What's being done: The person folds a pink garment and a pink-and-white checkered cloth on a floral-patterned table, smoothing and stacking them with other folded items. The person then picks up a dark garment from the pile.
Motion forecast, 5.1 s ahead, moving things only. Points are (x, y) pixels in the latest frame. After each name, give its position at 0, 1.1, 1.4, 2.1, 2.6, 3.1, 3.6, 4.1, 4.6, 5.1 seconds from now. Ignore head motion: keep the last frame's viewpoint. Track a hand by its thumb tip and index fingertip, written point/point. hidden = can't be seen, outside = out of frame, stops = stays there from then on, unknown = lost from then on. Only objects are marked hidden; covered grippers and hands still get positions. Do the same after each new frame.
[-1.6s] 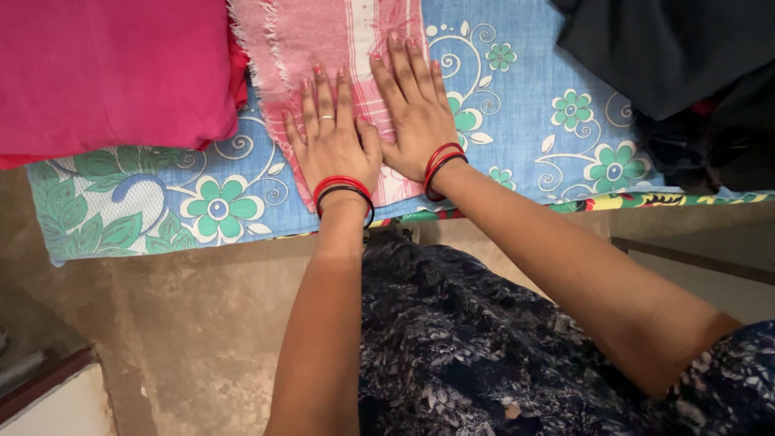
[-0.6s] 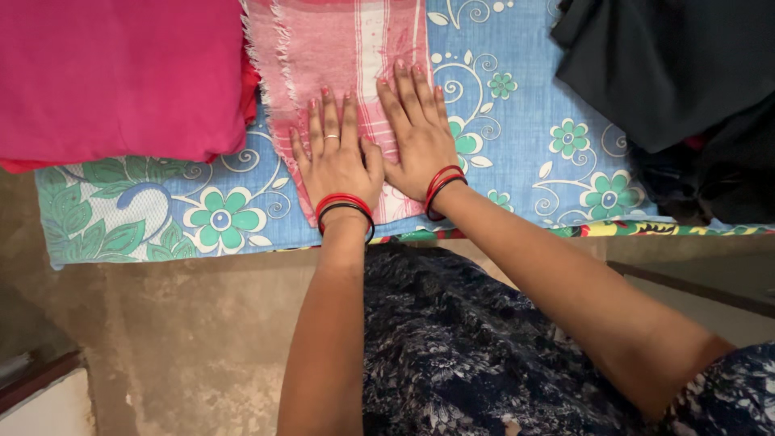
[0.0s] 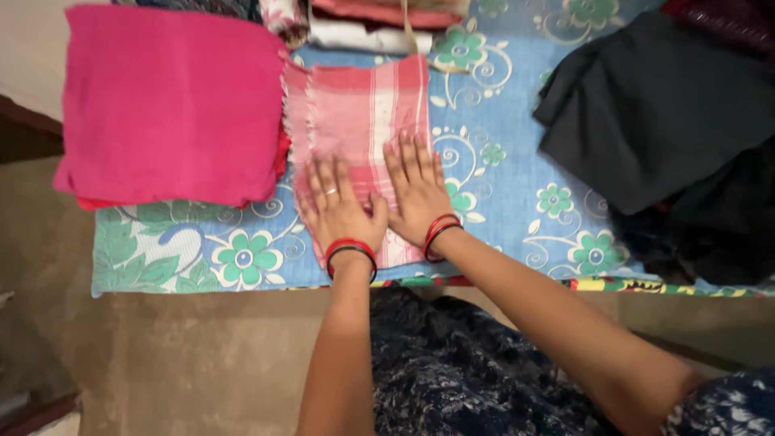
pink-and-white checkered cloth: (360, 157) (360, 157) (360, 213) (358, 209) (219, 152) (131, 202) (140, 190) (162, 178) (183, 155) (183, 155)
left hand: (375, 197)/(339, 156) (360, 198)/(280, 177) (351, 192)/(284, 187) (339, 174)/(316, 176) (237, 181)/(142, 150) (104, 231)/(67, 225) (32, 220)/(7, 212) (107, 177)/(25, 128) (226, 168)/(183, 112) (246, 165)/(201, 107)
right hand: (374, 198)/(389, 142) (369, 229)/(387, 156) (377, 220)/(411, 143) (409, 157)/(419, 128) (317, 78)/(264, 25) (187, 149)/(168, 20) (254, 144)/(264, 111) (243, 137)/(254, 60) (251, 191)/(227, 135) (263, 191)/(237, 133)

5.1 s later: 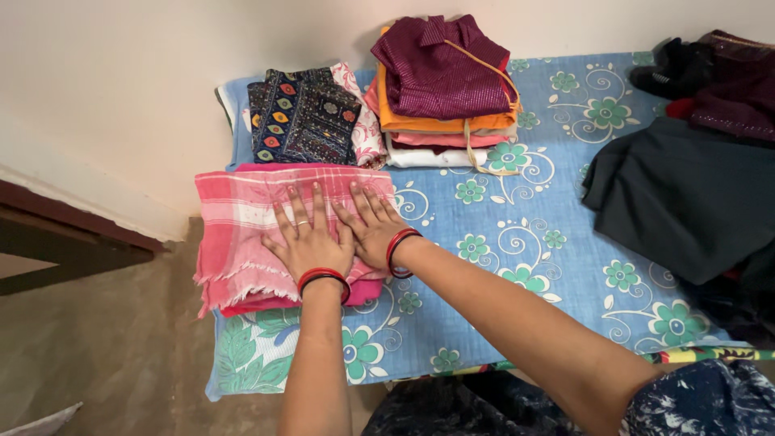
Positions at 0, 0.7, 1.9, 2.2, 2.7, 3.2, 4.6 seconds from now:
left hand: (343, 222)/(316, 184) (344, 220)/(321, 180) (400, 218)/(375, 179) (482, 243)/(482, 203) (522, 272)/(530, 238) (534, 273)/(535, 236) (540, 274)/(541, 239)
right hand: (350, 242)/(333, 201) (351, 236)/(342, 198) (411, 231)/(411, 192) (478, 242)/(479, 206) (526, 266)/(533, 232) (534, 271)/(542, 234) (548, 287)/(554, 240)

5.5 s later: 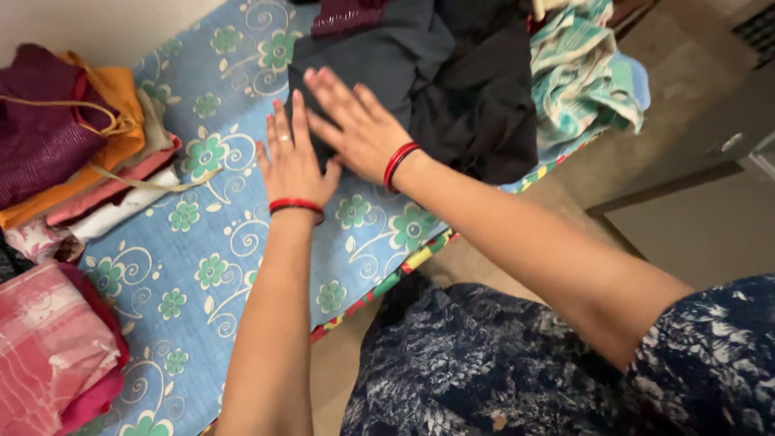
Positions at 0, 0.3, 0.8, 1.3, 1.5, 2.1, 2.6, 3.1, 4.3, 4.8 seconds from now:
black garment: (478, 91) (478, 91) (478, 91) (478, 91) (478, 91) (478, 91) (478, 91) (478, 91) outside outside
left hand: (334, 167)/(296, 99) (348, 118)/(319, 46) (365, 140)/(346, 82) (365, 141)/(345, 85) (364, 141)/(341, 86) (408, 151)/(402, 75) (458, 154)/(467, 60) (477, 171)/(507, 70) (485, 75)/(468, 6) outside
right hand: (336, 155)/(304, 105) (354, 119)/(371, 27) (361, 128)/(363, 51) (360, 133)/(362, 50) (359, 132)/(359, 50) (404, 128)/(427, 30) (453, 145)/(475, 38) (486, 160)/(508, 59) outside outside

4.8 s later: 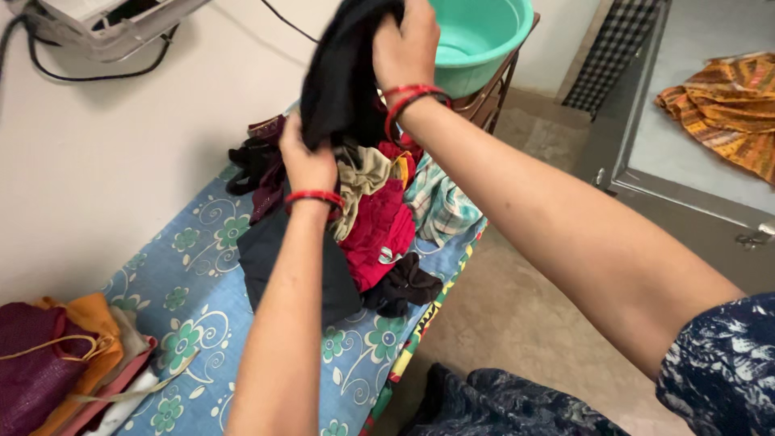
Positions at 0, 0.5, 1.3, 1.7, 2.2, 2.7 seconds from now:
black garment: (345, 73) (247, 54) (325, 134) (324, 17) outside (70, 22)
left hand: (321, 130)/(307, 103) (163, 11)/outside (307, 124)/(309, 107) (332, 161)/(292, 121) (353, 155)/(333, 120) (322, 149)/(287, 115)
right hand: (391, 11)/outside outside (333, 159)/(349, 119) (347, 40)/outside outside outside

